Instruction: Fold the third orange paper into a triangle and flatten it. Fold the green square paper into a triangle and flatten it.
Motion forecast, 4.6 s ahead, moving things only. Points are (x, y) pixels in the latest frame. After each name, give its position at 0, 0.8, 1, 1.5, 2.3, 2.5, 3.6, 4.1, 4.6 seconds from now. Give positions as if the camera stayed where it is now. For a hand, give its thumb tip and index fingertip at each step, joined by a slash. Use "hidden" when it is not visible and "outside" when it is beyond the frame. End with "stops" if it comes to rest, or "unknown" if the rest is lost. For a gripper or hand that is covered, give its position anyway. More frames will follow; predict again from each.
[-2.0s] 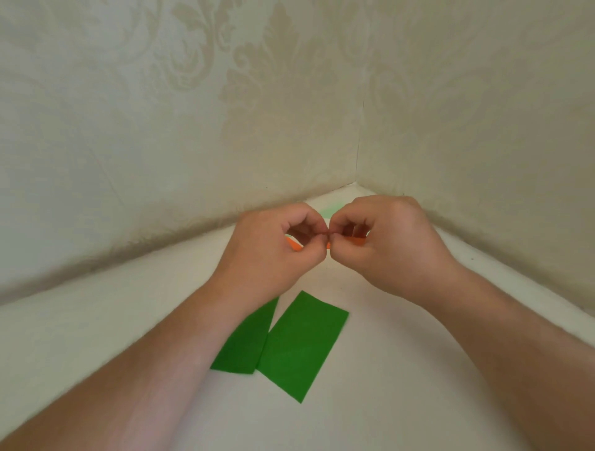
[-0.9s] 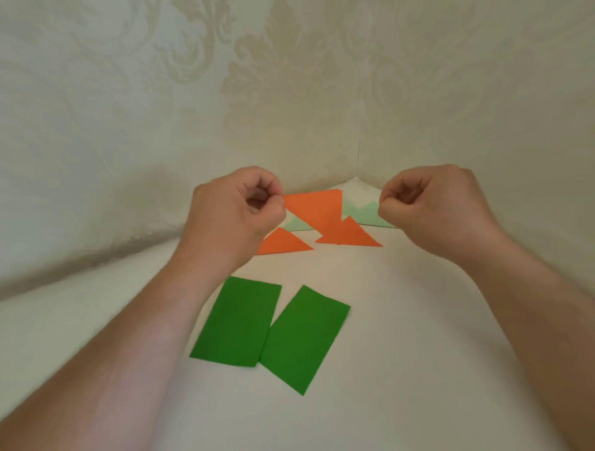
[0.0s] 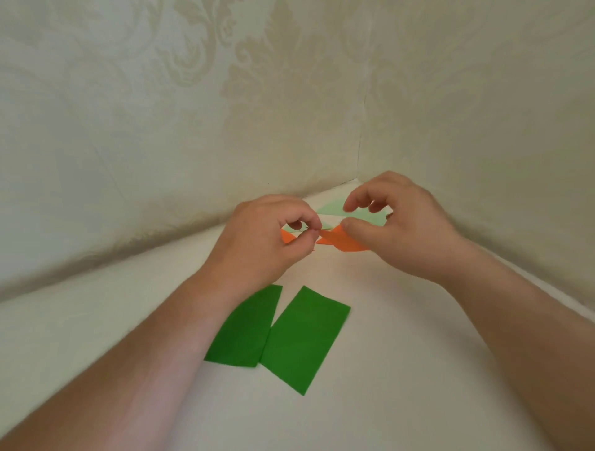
orange paper triangle: (346, 238) (442, 304) (455, 319) (472, 333) (468, 330) (468, 331) (418, 248) stops
left hand: (314, 231)/(321, 232) (402, 309)/(400, 314) (423, 338)/(425, 332) (477, 390)/(439, 345) (474, 390)/(432, 344) (472, 397)/(429, 348) (418, 281)/(385, 268) (407, 276)/(388, 265) (410, 281)/(387, 269)
right hand: (344, 221)/(347, 213) (479, 309)/(465, 307) (501, 347)/(463, 332) (493, 408)/(471, 344) (487, 400)/(475, 348) (493, 405)/(485, 352) (430, 279)/(438, 266) (427, 279)/(422, 262) (429, 282)/(428, 260)

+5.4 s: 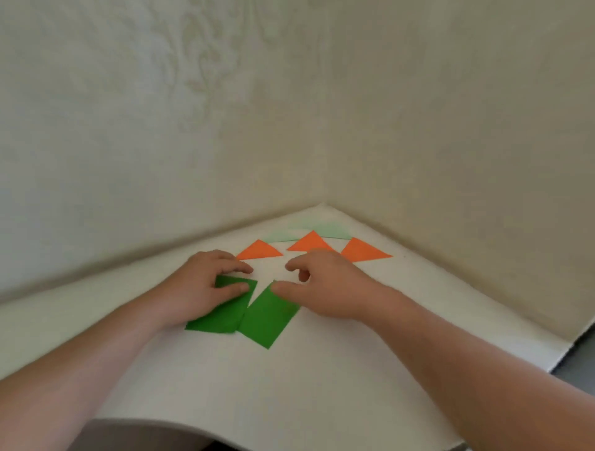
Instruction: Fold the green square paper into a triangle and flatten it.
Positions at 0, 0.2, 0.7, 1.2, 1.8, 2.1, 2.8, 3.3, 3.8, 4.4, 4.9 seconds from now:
green paper sheet: (271, 315) (251, 305) (260, 207) (228, 175) (223, 179) (223, 176) (225, 181) (228, 187) (224, 178) (221, 173) (226, 176)
green paper sheet: (224, 308) (194, 310) (198, 293) stops
left hand: (248, 286)/(253, 275) (219, 303)/(232, 285) (272, 223)/(283, 225) (268, 236)/(277, 222) (266, 234)/(272, 217) (264, 235)/(267, 217) (264, 241)/(259, 234) (267, 236)/(266, 211) (262, 242)/(267, 214) (262, 226)/(268, 211) (261, 229)/(261, 222)
right hand: (272, 286)/(286, 263) (249, 324)/(255, 280) (283, 239)/(287, 226) (288, 219)/(287, 214) (292, 224)/(290, 218) (288, 235)/(287, 220) (294, 228)/(292, 227) (305, 231)/(292, 224) (289, 242)/(277, 219) (282, 225)/(284, 218) (290, 222)/(297, 225)

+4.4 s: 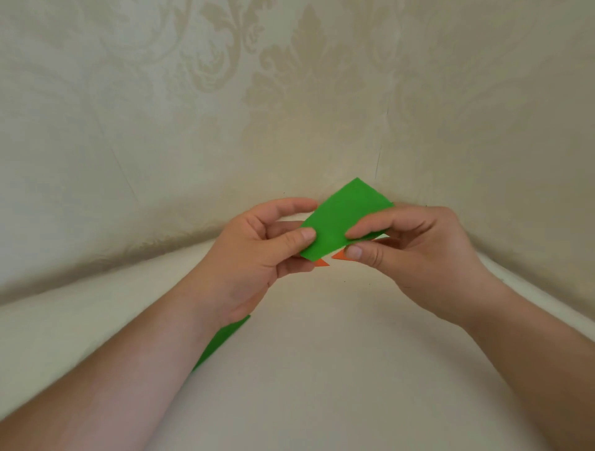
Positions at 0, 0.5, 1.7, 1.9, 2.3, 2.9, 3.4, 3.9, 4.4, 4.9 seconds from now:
green paper sheet: (346, 217) (346, 205) (349, 218) (349, 220) (349, 221) (342, 216) (336, 217) (333, 220) (334, 223) (341, 220)
left hand: (310, 235)/(318, 211) (306, 236)/(308, 227) (329, 241)/(324, 232) (322, 236)/(323, 226) (325, 239)/(325, 226) (315, 230)/(321, 229) (311, 229)/(320, 231) (307, 232)/(314, 234) (304, 234)/(312, 240) (313, 235)/(321, 235)
right hand: (350, 244)/(350, 229) (357, 234)/(364, 237) (356, 226)/(375, 233) (355, 228)/(374, 233) (352, 225)/(373, 230) (332, 244)/(344, 203) (333, 236)/(343, 254) (339, 231)/(358, 241) (355, 215)/(365, 234) (333, 249)/(325, 251)

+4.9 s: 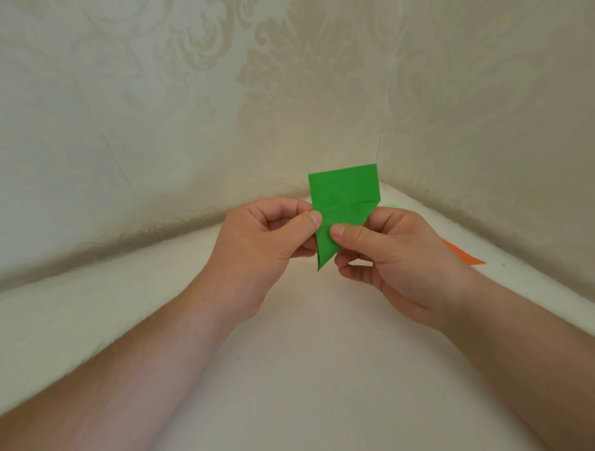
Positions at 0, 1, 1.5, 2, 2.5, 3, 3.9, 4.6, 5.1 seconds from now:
green paper sheet: (341, 204) (326, 199) (323, 192) (322, 190) (323, 192) (337, 200) (343, 214) (336, 210) (330, 204)
left hand: (312, 220)/(320, 219) (303, 215)/(307, 218) (301, 211)/(307, 216) (301, 209)/(308, 216) (304, 210)/(311, 222) (312, 217)/(321, 223) (319, 227)/(330, 228) (312, 224)/(321, 228) (306, 220)/(314, 223)
right hand: (333, 233)/(325, 236) (315, 250)/(320, 268) (340, 219)/(319, 243) (324, 241)/(322, 255) (321, 247)/(337, 263) (332, 229)/(352, 246) (358, 198)/(377, 222) (331, 235)/(334, 246) (331, 233)/(347, 254)

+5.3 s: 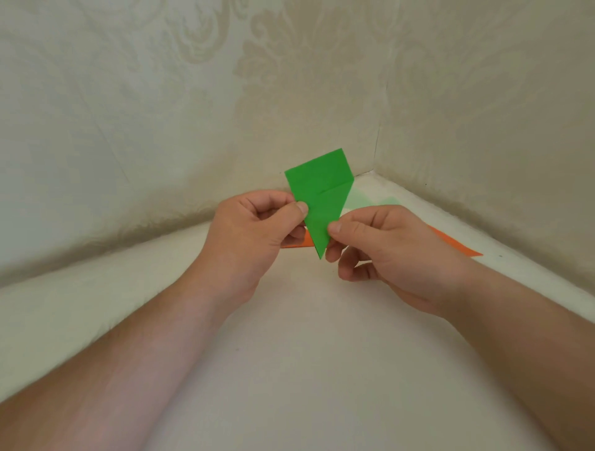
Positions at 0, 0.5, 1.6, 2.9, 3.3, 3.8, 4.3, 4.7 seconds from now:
green paper sheet: (323, 192) (320, 185) (328, 208) (335, 189) (334, 194) (334, 203) (334, 225) (339, 243)
left hand: (299, 210)/(308, 213) (298, 204)/(304, 208) (303, 216)/(302, 227) (319, 210)/(312, 206) (315, 212)/(304, 204) (319, 211)/(322, 201) (308, 212)/(318, 207) (320, 223)/(331, 223)
right hand: (325, 226)/(326, 251) (324, 234)/(330, 255) (355, 195)/(348, 198) (348, 200)/(353, 203) (346, 202)/(366, 202) (353, 203)/(348, 197) (350, 207)/(350, 214) (341, 224)/(340, 229)

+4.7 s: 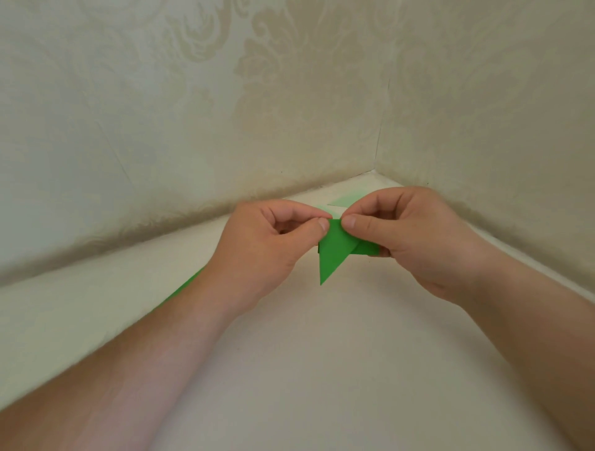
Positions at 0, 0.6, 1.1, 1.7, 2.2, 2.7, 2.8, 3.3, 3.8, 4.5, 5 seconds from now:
green paper sheet: (341, 242) (348, 247) (344, 237) (344, 238) (336, 231) (335, 234) (336, 231) (331, 223) (337, 221) (338, 235) (345, 239)
left hand: (321, 222)/(332, 222) (327, 227)/(338, 231) (320, 224)/(333, 227) (331, 233)/(335, 231) (323, 233)/(323, 221) (328, 225)/(337, 222) (334, 221)/(340, 217) (329, 209)/(334, 206) (321, 209)/(327, 207) (320, 212)/(328, 219) (306, 204)/(311, 203)
right hand: (343, 223)/(342, 228) (348, 228)/(347, 234) (343, 229)/(345, 227) (344, 231)/(347, 224) (350, 212)/(358, 216) (342, 220)/(351, 218) (346, 214)/(352, 212) (354, 212)/(352, 214) (359, 199)/(364, 208) (358, 209)/(370, 220) (355, 214)/(371, 222)

